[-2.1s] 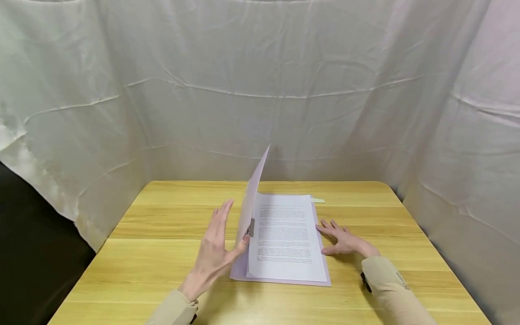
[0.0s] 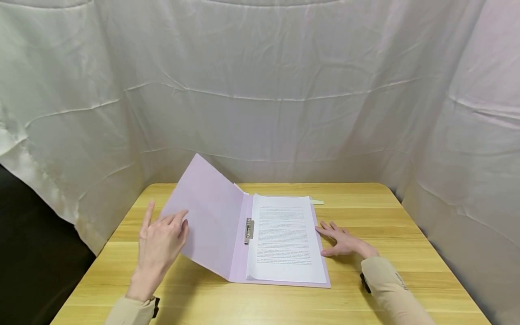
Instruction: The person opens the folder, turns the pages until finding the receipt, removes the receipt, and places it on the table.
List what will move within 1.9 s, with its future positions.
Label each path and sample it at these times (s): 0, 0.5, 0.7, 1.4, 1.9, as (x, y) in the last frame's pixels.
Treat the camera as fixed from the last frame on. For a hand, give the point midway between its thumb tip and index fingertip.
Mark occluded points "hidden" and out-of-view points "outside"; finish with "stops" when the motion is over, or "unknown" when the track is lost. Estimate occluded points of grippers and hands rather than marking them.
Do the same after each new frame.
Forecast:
left hand: (186, 216) (201, 228) (208, 229) (235, 229) (244, 232)
right hand: (319, 241) (319, 241) (319, 241) (314, 234) (310, 234)

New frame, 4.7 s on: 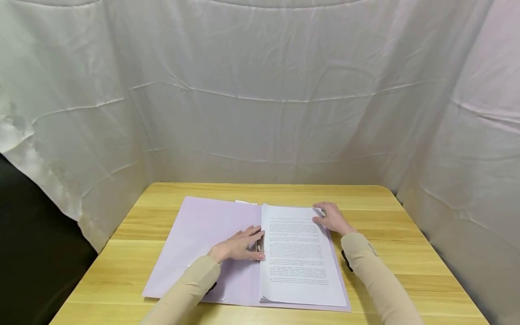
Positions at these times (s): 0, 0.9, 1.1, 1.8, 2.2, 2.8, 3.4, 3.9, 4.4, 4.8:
white page full of text: (296, 252) (296, 252) (296, 252) (296, 251) (296, 250) (296, 249) (296, 247) (292, 247) (286, 246) (281, 246)
right hand: (314, 212) (316, 208) (316, 207) (319, 208) (316, 209) (317, 212) (320, 208) (317, 207) (304, 210) (294, 214)

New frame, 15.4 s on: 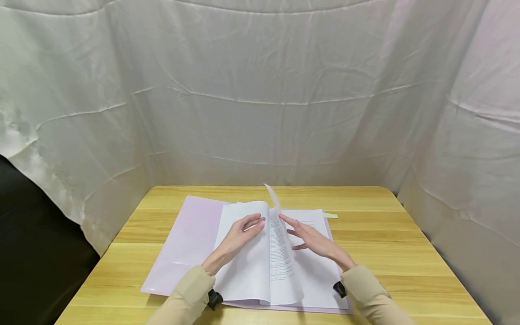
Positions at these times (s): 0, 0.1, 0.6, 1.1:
right hand: (287, 218) (285, 220) (281, 224) (281, 227)

